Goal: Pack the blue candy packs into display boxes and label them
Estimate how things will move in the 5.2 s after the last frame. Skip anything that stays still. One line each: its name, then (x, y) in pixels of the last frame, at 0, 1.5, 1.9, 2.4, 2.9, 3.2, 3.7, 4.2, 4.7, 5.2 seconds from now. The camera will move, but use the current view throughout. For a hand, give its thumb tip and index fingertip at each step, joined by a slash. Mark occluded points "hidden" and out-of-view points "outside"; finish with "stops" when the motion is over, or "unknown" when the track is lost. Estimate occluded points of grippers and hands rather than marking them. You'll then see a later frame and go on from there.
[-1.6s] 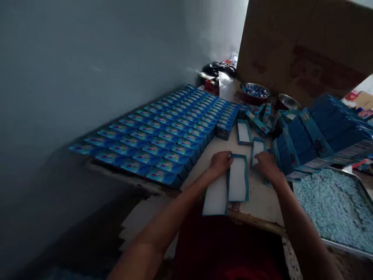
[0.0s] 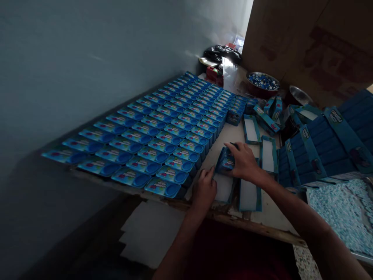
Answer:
blue display tray with white inside: (223, 185) (224, 178) (224, 178) (229, 180) (229, 176) (227, 172) stops
bunch of blue candy packs: (227, 161) (230, 153) stops
bunch of blue candy packs: (234, 114) (233, 117) (247, 108) (228, 189) (224, 187) (222, 180) (228, 181) stops
bunch of blue candy packs: (170, 177) (170, 177) (170, 177) (170, 177) (170, 177) (170, 177) (170, 177) (170, 177) (168, 180) (257, 115)
left hand: (210, 180)/(214, 168) (209, 190)/(205, 183) (206, 183)/(206, 179) (218, 211)/(214, 187) (224, 205)/(212, 175) (224, 194)/(215, 170) (176, 222)/(174, 220) (133, 249)/(109, 245) (204, 249)/(204, 239) (218, 181)/(225, 177)
right hand: (223, 172)/(223, 144) (230, 123)/(229, 102) (237, 119)/(254, 87) (225, 204)/(217, 184) (221, 202)/(216, 172) (217, 204)/(216, 165) (226, 126)/(226, 120) (149, 206)/(169, 167) (155, 201)/(157, 161) (249, 121)/(264, 97)

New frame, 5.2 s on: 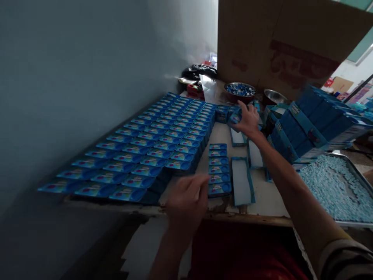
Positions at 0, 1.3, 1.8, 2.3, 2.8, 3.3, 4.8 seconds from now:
blue display tray with white inside: (237, 136) (229, 141) (227, 139) (229, 141) stops
bunch of blue candy packs: (236, 118) (231, 128) (229, 121) (233, 127) stops
bunch of blue candy packs: (182, 159) (182, 159) (182, 159) (182, 159) (176, 170) (179, 165) (230, 135)
left hand: (206, 179)/(212, 175) (223, 148)/(226, 150) (220, 137)/(225, 134) (158, 169)/(164, 162) (158, 208)/(164, 197) (240, 239)/(247, 233) (230, 189)/(232, 173)
right hand: (230, 124)/(238, 103) (231, 132)/(231, 116) (225, 129)/(230, 110) (160, 175)/(178, 149) (175, 176)/(171, 151) (170, 175)/(168, 142) (233, 144)/(229, 122)

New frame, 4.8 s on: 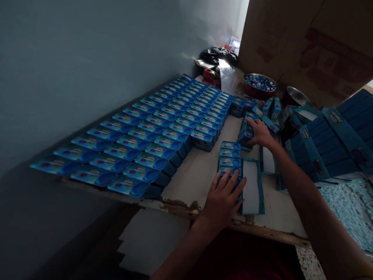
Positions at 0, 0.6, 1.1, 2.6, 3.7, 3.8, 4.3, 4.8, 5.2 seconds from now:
blue display tray with white inside: (245, 143) (245, 143) (245, 143) (245, 135) (250, 129) stops
bunch of blue candy packs: (204, 136) (204, 136) (204, 136) (204, 136) (204, 136) (199, 137) (205, 137) (265, 168) (253, 172)
left hand: (242, 195)/(247, 179) (241, 194)/(246, 179) (239, 194)/(246, 178) (240, 194)/(246, 179) (204, 194)/(207, 185) (192, 199)/(197, 192) (255, 233)/(267, 224) (243, 216)/(249, 216) (242, 212)/(250, 208)
right hand: (248, 143)/(247, 119) (249, 143)/(244, 117) (244, 135)/(243, 115) (249, 123)/(249, 121) (185, 143)/(201, 121) (190, 144)/(200, 124) (199, 143)/(201, 116) (259, 178)/(271, 143) (254, 181)/(251, 153)

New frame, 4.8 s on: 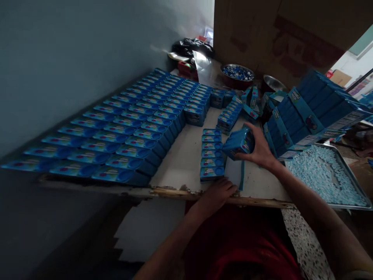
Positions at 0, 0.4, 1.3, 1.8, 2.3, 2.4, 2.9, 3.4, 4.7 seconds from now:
blue display tray with white inside: (234, 171) (233, 172) (231, 166) (234, 165) (239, 166) (240, 166) (239, 163) (234, 164) (234, 164)
bunch of blue candy packs: (238, 143) (234, 153) (235, 147) stops
bunch of blue candy packs: (195, 111) (195, 111) (193, 113) (197, 104) (239, 177) (240, 175) (238, 170) stops
left hand: (230, 192)/(235, 191) (228, 189)/(235, 185) (231, 196)/(231, 188) (228, 191)/(234, 182) (226, 189)/(227, 183) (225, 189)/(224, 177) (235, 185)/(226, 169) (237, 186)/(243, 175) (204, 128)/(205, 125)
right hand: (235, 154)/(243, 123) (236, 161)/(231, 137) (185, 119)/(190, 102) (191, 110)/(194, 85) (239, 197)/(236, 176) (237, 197)/(233, 179) (231, 190)/(228, 158) (257, 149)/(249, 143) (238, 119)/(235, 117)

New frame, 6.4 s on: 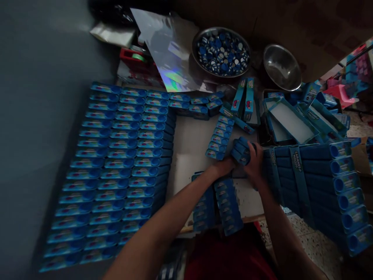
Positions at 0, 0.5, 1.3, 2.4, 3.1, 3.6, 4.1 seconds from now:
blue display tray with white inside: (238, 167) (233, 159) (232, 155) (232, 151) (232, 151) (232, 151) (237, 150)
bunch of blue candy packs: (241, 151) (240, 144) (239, 139) (241, 135) stops
bunch of blue candy packs: (135, 229) (135, 229) hidden (140, 231) (126, 251) (226, 167) (230, 160)
left hand: (233, 163)/(240, 164) (225, 158)/(228, 162) (222, 159)/(226, 162) (129, 230)/(102, 251) outside (206, 173)/(210, 170) (221, 162)/(224, 152)
right hand: (245, 159)/(247, 143) (240, 152)/(249, 135) (238, 148)/(238, 129) (151, 247)/(135, 236) (133, 264)/(112, 237) (222, 178)/(239, 152) (228, 166)/(234, 151)

